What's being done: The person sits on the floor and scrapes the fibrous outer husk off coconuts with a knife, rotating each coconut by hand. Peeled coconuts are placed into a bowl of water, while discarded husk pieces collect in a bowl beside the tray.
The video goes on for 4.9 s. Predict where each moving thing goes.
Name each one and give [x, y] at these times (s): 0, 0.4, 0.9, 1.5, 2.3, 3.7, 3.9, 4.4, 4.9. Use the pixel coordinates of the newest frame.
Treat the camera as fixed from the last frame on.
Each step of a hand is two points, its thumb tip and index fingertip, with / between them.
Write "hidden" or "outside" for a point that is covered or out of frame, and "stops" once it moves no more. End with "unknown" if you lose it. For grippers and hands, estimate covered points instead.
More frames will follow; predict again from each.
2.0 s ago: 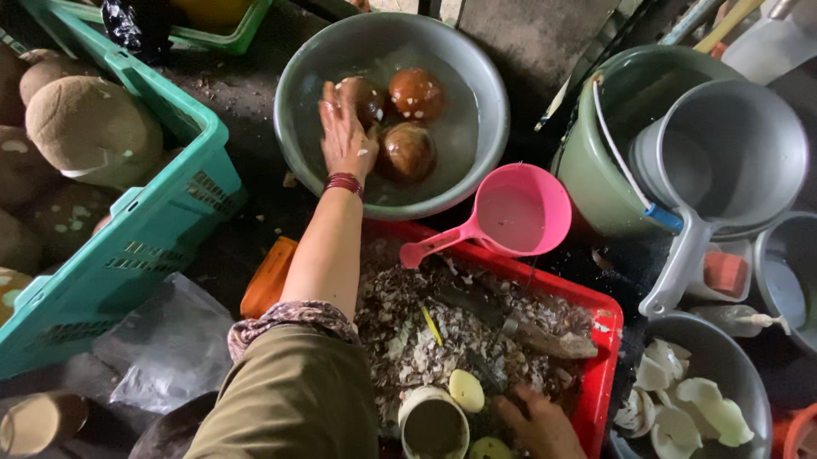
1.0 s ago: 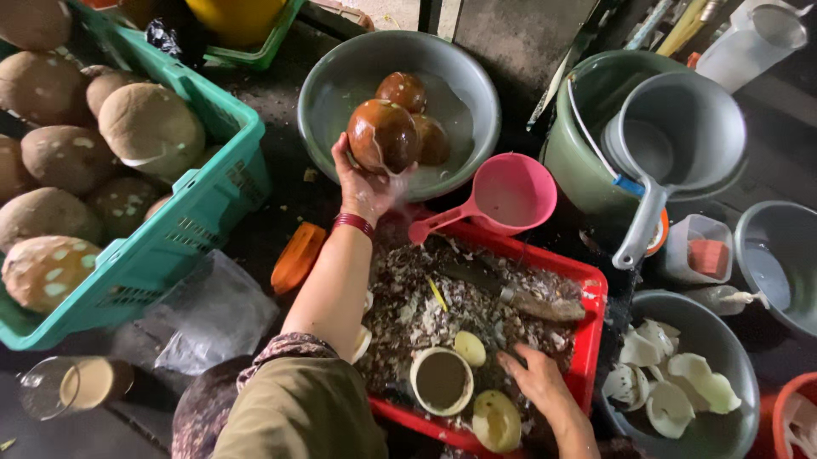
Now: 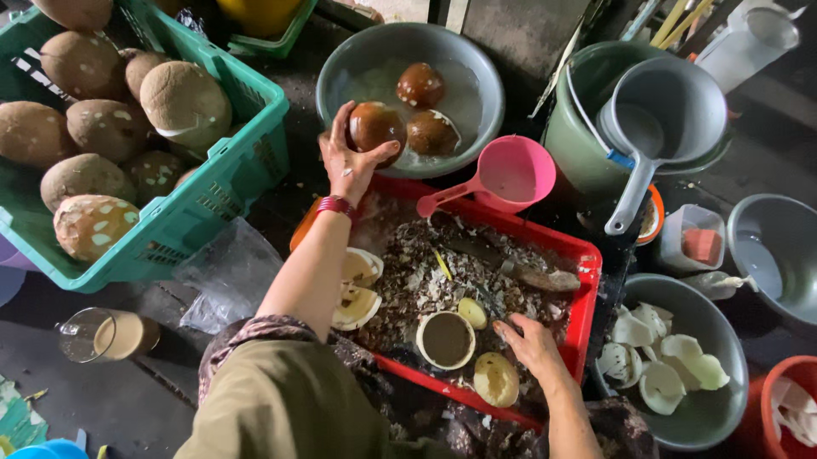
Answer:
brown coconut: [375, 131] [363, 147] [421, 272] [446, 359] [443, 337] [453, 354] [444, 339] [456, 351] [454, 339]
small black-handled knife: [495, 310] [469, 310] [522, 289] [477, 326] [422, 344] [471, 318] [435, 326] [471, 291] [429, 331]
left hand: [395, 143]/[344, 100] [382, 140]/[340, 109] [419, 305]/[413, 234] [437, 403]/[441, 318] [461, 382]/[448, 305] [446, 396]/[458, 320] [452, 390]/[462, 319] [450, 388]/[467, 316] [460, 369]/[459, 309]
right hand: [498, 323]/[509, 320] [478, 336]/[488, 320] [518, 309]/[509, 302] [504, 339]/[498, 315] [453, 362]/[457, 342] [471, 332]/[472, 320] [466, 342]/[466, 326] [476, 327]/[469, 315] [456, 348]/[458, 326]

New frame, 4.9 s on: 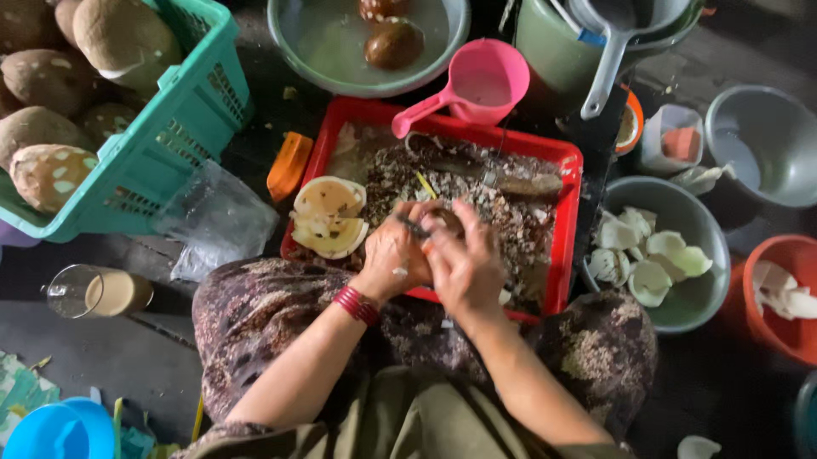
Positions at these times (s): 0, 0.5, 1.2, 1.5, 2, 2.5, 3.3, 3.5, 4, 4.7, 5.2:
brown coconut: [439, 229] [442, 244] [438, 232] [441, 240] [442, 227] [443, 231] [444, 228] [454, 242] [445, 226] [448, 239] [449, 236]
small black-handled knife: [414, 227] [454, 203] [470, 216] [464, 211] [431, 223] [425, 231] [413, 224] [460, 196] [433, 217] [465, 218] [482, 212]
left hand: [448, 259]/[441, 198] [442, 278]/[436, 207] [456, 266]/[434, 200] [450, 270]/[443, 207] [452, 260]/[449, 204] [460, 260]/[447, 196] [459, 255]/[448, 199] [456, 274]/[451, 207] [455, 261]/[448, 200] [458, 273]/[448, 201] [460, 267]/[444, 203]
right hand: [441, 238]/[442, 217] [455, 219]/[455, 212] [459, 234]/[461, 224] [459, 222]/[455, 215] [456, 234]/[457, 225] [452, 240]/[453, 223] [447, 232]/[448, 213] [470, 216]/[462, 216] [448, 231]/[452, 213] [475, 222]/[467, 220] [461, 224]/[460, 218]

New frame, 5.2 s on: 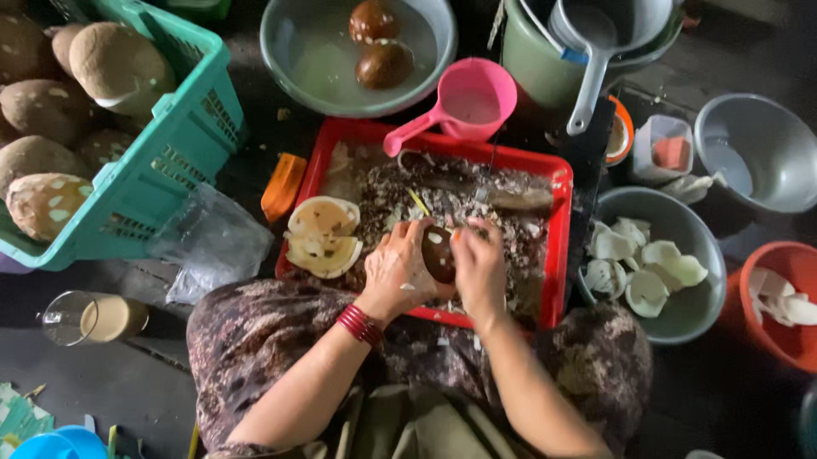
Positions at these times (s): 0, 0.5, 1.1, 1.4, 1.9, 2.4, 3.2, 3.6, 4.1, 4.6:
small black-handled knife: [470, 228] [417, 241] [442, 218] [452, 217] [469, 225] [453, 219] [454, 218] [456, 230] [454, 212] [449, 220]
right hand: [449, 242]/[448, 235] [446, 254]/[449, 243] [452, 223]/[443, 219] [458, 236]/[458, 227] [458, 236]/[462, 226] [461, 225]/[453, 220] [466, 229]/[453, 229] [453, 245]/[448, 236] [457, 229]/[454, 220] [464, 222]/[456, 219]

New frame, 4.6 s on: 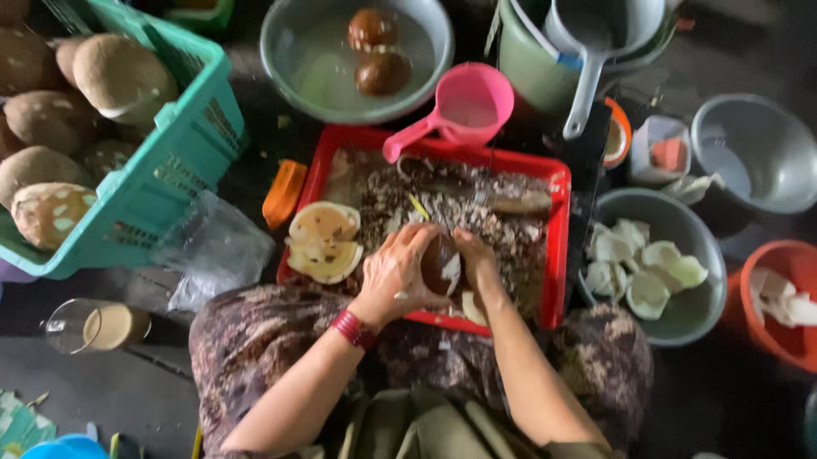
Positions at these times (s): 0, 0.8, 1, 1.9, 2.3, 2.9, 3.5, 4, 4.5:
small black-handled knife: [446, 224] [422, 236] [447, 223] [456, 229] [438, 238] [451, 216] [451, 227] [461, 232] [457, 220]
left hand: [444, 302]/[441, 227] [447, 288]/[444, 225] [439, 304]/[440, 230] [446, 303]/[440, 220] [446, 277]/[430, 219] [449, 291]/[432, 231] [449, 286]/[436, 227] [456, 287]/[438, 224] [455, 288]/[436, 211]
right hand: [460, 226]/[453, 223] [441, 250]/[440, 237] [448, 226]/[440, 220] [468, 244]/[461, 233] [446, 254]/[445, 249] [460, 242]/[454, 240] [453, 241]/[447, 234] [458, 240]/[455, 230] [466, 250]/[458, 249]

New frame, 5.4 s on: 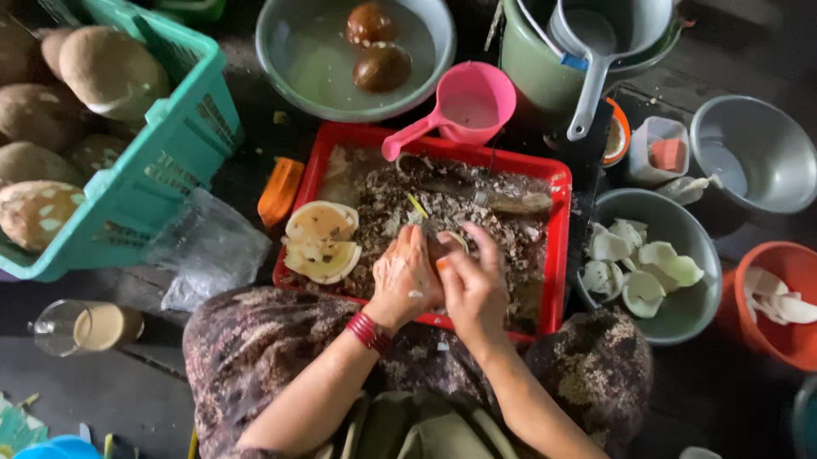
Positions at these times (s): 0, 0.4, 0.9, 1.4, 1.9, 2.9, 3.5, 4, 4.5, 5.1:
small black-handled knife: [430, 235] [436, 246] [473, 239] [409, 248] [430, 206] [463, 232] [470, 221] [477, 208] [435, 246] [467, 231]
left hand: [453, 276]/[427, 228] [446, 273]/[438, 221] [454, 294]/[438, 219] [451, 280]/[439, 222] [448, 286]/[438, 226] [449, 282]/[440, 223] [448, 292]/[445, 229] [447, 295]/[443, 229] [452, 275]/[442, 224] [450, 290]/[446, 228]
right hand: [458, 250]/[457, 245] [453, 249]/[455, 236] [451, 259]/[451, 250] [442, 254]/[444, 241] [444, 235]/[437, 231] [453, 240]/[451, 233] [452, 228]/[446, 234] [476, 237]/[467, 234] [452, 248]/[455, 237] [460, 238]/[451, 237]

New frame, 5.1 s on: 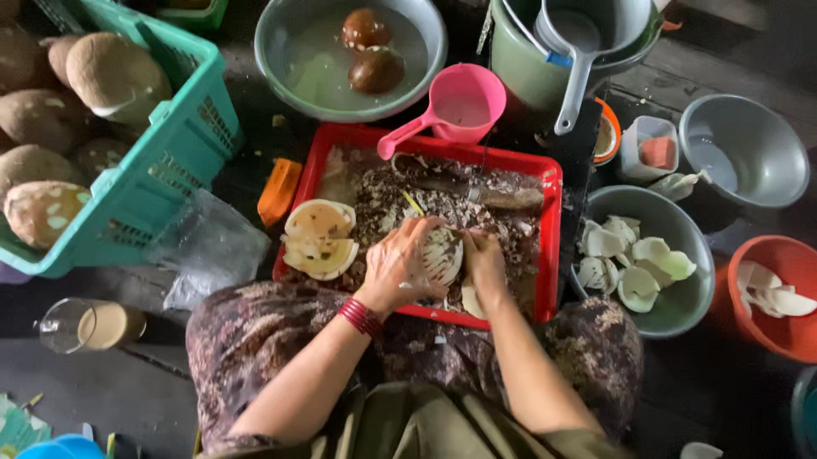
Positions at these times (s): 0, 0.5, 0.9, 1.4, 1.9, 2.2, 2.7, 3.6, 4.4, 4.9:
small black-handled knife: [460, 227] [431, 225] [462, 210] [474, 218] [457, 217] [400, 243] [433, 232] [455, 210] [431, 228] [456, 212]
left hand: [443, 283]/[438, 221] [443, 271]/[432, 219] [442, 289]/[432, 215] [447, 274]/[437, 222] [430, 277]/[444, 213] [442, 261]/[436, 212] [444, 266]/[435, 217] [441, 280]/[422, 209] [446, 263]/[432, 218] [447, 285]/[424, 208]
right hand: [453, 233]/[444, 233] [444, 234]/[445, 232] [477, 225]/[463, 229] [458, 226]/[455, 228] [466, 230]/[457, 228] [419, 256]/[421, 232] [435, 237]/[435, 225] [464, 229]/[453, 228] [441, 242]/[440, 227] [459, 238]/[452, 236]

